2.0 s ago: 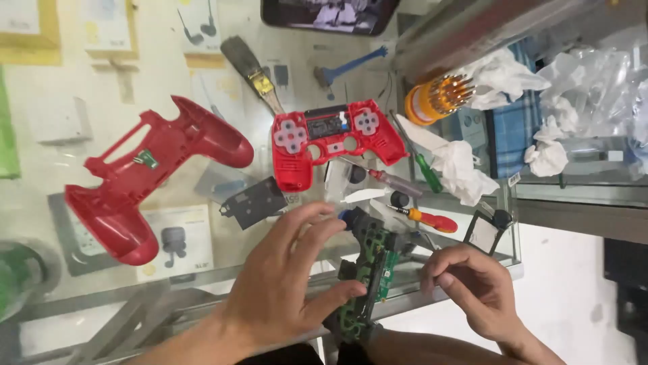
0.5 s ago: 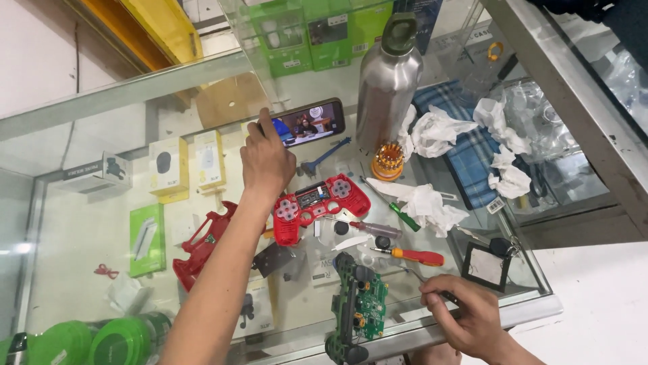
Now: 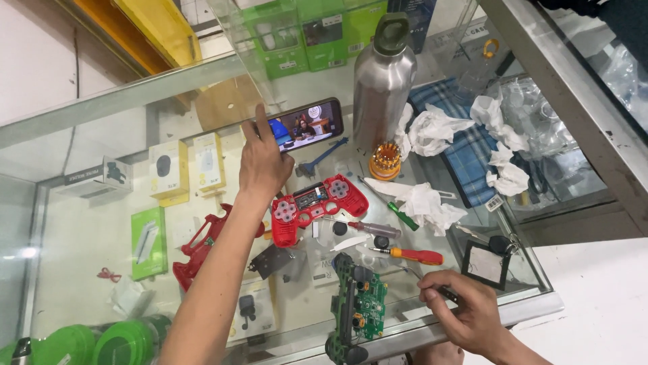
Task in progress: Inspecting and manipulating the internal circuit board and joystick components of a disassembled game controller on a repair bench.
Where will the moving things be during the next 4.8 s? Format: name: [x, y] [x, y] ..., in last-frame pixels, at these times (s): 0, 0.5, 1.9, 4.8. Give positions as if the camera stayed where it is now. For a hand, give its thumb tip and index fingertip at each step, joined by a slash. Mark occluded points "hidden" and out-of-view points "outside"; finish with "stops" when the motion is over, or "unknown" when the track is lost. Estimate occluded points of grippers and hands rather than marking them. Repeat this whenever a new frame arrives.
metal tweezers: [430, 284] [432, 285] [431, 279] [449, 280]
left hand: [281, 157]/[261, 105] [290, 155]/[264, 104] [285, 156]/[266, 107] [275, 37]/[268, 46]

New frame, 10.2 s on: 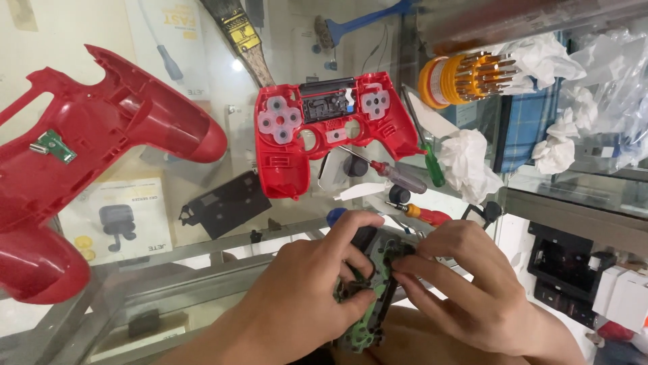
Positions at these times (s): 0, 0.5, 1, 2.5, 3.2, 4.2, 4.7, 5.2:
tiny black joystick component: hidden hidden hidden hidden [422, 259] [406, 256] [399, 254] [435, 255]
left hand: [374, 298]/[382, 228] [376, 300]/[381, 228] [372, 298]/[382, 227] [392, 316]/[386, 226] [386, 313]/[385, 225] [371, 301]/[377, 227] [375, 305]/[376, 237] [394, 314]/[381, 221]
right hand: [399, 277]/[401, 263] [403, 286]/[403, 257] [408, 275]/[404, 259] [456, 257]/[444, 256] [436, 267]/[431, 260] [377, 267]/[377, 255] [404, 263]/[405, 259] [442, 262]/[439, 249]

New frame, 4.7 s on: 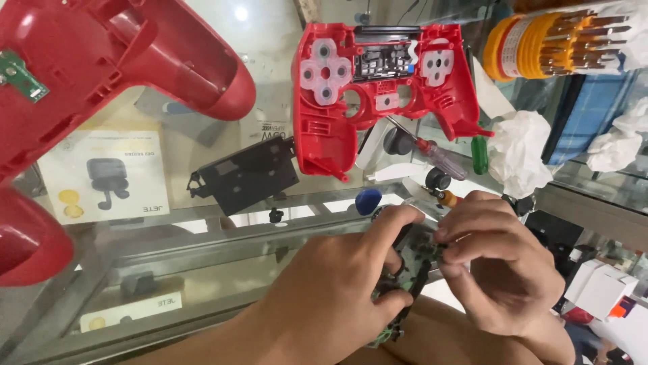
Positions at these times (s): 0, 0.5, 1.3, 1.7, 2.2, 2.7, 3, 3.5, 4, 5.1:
controller inner frame with green circuit board: [405, 274] [400, 273] [403, 253] [408, 251] [394, 251] [386, 247] [393, 247] [384, 247] [378, 246] [375, 243]
tiny black joystick component: [440, 248] [483, 254] [456, 246] [453, 245] hidden hidden hidden hidden hidden hidden
left hand: [403, 300]/[415, 226] [428, 314]/[418, 207] [389, 238]/[419, 193] [400, 233]/[430, 195] [396, 232]/[423, 202] [385, 233]/[404, 198] [386, 223]/[417, 196] [388, 225]/[411, 194] [379, 227]/[400, 194] [374, 218]/[398, 172]
right hand: [446, 260]/[448, 255] [491, 263]/[489, 247] [472, 251]/[468, 243] [471, 256]/[459, 236] [449, 259]/[447, 240] [442, 266]/[445, 247] [450, 266]/[448, 251] [412, 273]/[416, 256] [402, 277]/[397, 260] [423, 258]/[426, 254]

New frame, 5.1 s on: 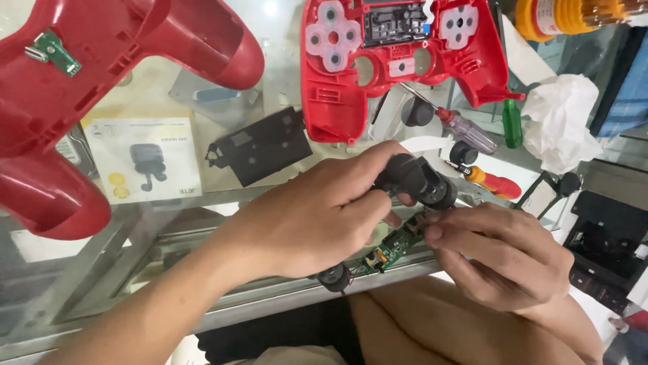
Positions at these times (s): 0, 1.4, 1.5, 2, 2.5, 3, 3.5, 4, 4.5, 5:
tiny black joystick component: hidden hidden hidden [410, 247] [460, 233] [472, 210] [462, 203] [450, 190] hidden hidden
left hand: [383, 196]/[414, 152] [388, 190]/[406, 154] [386, 192]/[404, 151] [385, 193]/[411, 155] [392, 192]/[411, 151] [388, 193]/[409, 141] [385, 191]/[422, 169] [386, 195]/[416, 160] [382, 195]/[420, 173] [379, 192]/[410, 151]
right hand: [440, 240]/[443, 236] [421, 257]/[425, 249] [422, 258]/[424, 248] [427, 261]/[427, 252] [466, 237]/[482, 228] [477, 213]/[489, 214] [467, 206]/[479, 202] [462, 195]/[464, 184] [440, 187]/[444, 180] [445, 179]/[442, 180]

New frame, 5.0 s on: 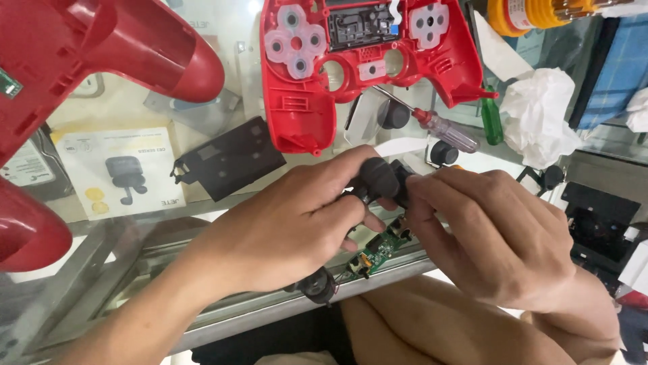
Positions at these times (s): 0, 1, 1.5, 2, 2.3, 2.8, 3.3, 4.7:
tiny black joystick component: hidden [470, 204] [453, 224] [459, 222] [453, 221] [470, 220] [420, 235] hidden
left hand: [356, 198]/[389, 152] [364, 202]/[409, 171] [361, 199]/[404, 160] [364, 199]/[417, 183] [367, 201]/[403, 158] [366, 201]/[406, 158] [360, 204]/[408, 195] [358, 196]/[355, 211]
right hand: [424, 181]/[420, 182] [469, 203]/[476, 195] [457, 230]/[468, 215] [462, 224]/[468, 214] [458, 222]/[466, 214] [475, 220]/[484, 216] [440, 248]/[434, 236] [437, 223]/[428, 219]

